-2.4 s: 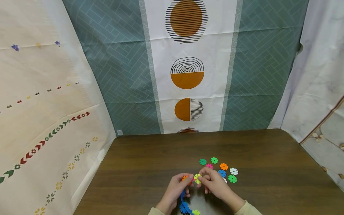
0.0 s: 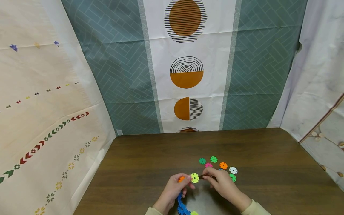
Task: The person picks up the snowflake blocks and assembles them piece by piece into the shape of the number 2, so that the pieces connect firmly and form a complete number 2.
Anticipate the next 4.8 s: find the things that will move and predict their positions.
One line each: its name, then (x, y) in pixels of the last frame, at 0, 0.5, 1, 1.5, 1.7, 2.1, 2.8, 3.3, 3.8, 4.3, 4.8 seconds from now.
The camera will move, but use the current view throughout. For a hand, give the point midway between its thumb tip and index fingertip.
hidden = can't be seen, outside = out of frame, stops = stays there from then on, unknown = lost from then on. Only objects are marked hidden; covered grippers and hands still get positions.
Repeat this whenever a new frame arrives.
blue snowflake block: hidden (213, 171) (212, 172) (212, 172) (212, 173) (212, 173) (208, 173) (205, 174) stops
right hand: (202, 178) (200, 180) (201, 179) (210, 176) (209, 175) (211, 176) (206, 172) (203, 173) (202, 174) (201, 174) (209, 179)

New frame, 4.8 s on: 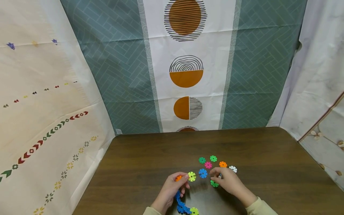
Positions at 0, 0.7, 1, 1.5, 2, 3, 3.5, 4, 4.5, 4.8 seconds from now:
green snowflake block: (214, 183) (215, 181) (212, 176) (210, 172) (210, 172) (209, 175) stops
right hand: (208, 178) (212, 181) (211, 176) (210, 173) (209, 174) (208, 177) (209, 180) (218, 179) (222, 181) (219, 179)

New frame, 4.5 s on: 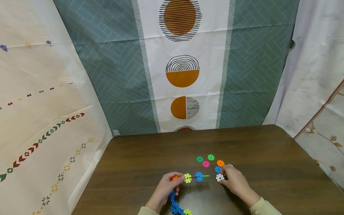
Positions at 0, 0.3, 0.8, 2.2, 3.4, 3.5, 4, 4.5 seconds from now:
multicolored snowflake block chain: (174, 191) (174, 191) (174, 191) (175, 192) (183, 175) (183, 173) (181, 171) (182, 169)
yellow snowflake block: (188, 178) (188, 178) (187, 177) (188, 179) (188, 171) stops
green snowflake block: (206, 176) (206, 176) (205, 175) (205, 177) (205, 175) (205, 175) (201, 178) (201, 182)
white snowflake block: (220, 177) (216, 177) (212, 174) (212, 176) (210, 177) (210, 177) (206, 182) (205, 187)
left hand: (184, 178) (184, 177) (184, 177) (184, 179) (178, 168) (181, 169) (199, 179) (201, 183)
right hand: (219, 180) (216, 177) (212, 174) (210, 177) (210, 178) (210, 178) (206, 182) (205, 188)

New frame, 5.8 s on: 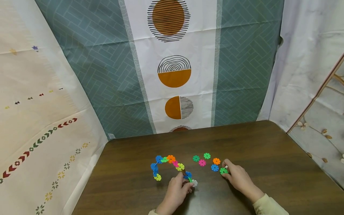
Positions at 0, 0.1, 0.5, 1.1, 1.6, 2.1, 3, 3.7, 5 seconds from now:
green snowflake block: (224, 171) (222, 170) (206, 177) (200, 179) (198, 178) (197, 179) (196, 180) (193, 180) (196, 182)
right hand: (221, 173) (219, 172) (204, 177) (197, 178) (195, 177) (195, 176) (195, 181) (202, 177) (222, 166)

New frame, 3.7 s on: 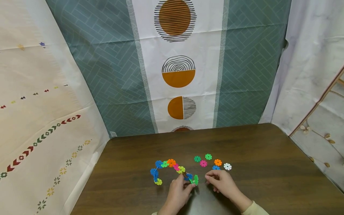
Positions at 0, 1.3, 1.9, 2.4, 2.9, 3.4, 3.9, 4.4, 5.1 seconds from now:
white snowflake block: (227, 167) (227, 166) (229, 169) (230, 169) (224, 169) (211, 172) (204, 175) (202, 177) (199, 176)
right hand: (203, 178) (224, 167) (226, 169) (227, 168) (223, 170) (209, 172) (201, 174) (199, 176) (198, 176)

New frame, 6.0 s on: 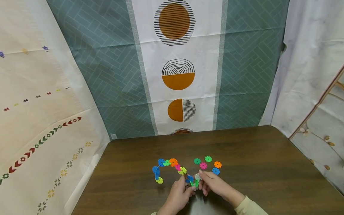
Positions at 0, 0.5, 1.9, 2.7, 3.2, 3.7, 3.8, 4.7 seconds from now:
blue snowflake block: (216, 171) (216, 171) (216, 172) (217, 175) (212, 176) (206, 174) (205, 174) (203, 177)
right hand: (197, 179) (195, 177) (213, 175) (215, 176) (210, 174) (204, 171) (203, 171) (201, 175)

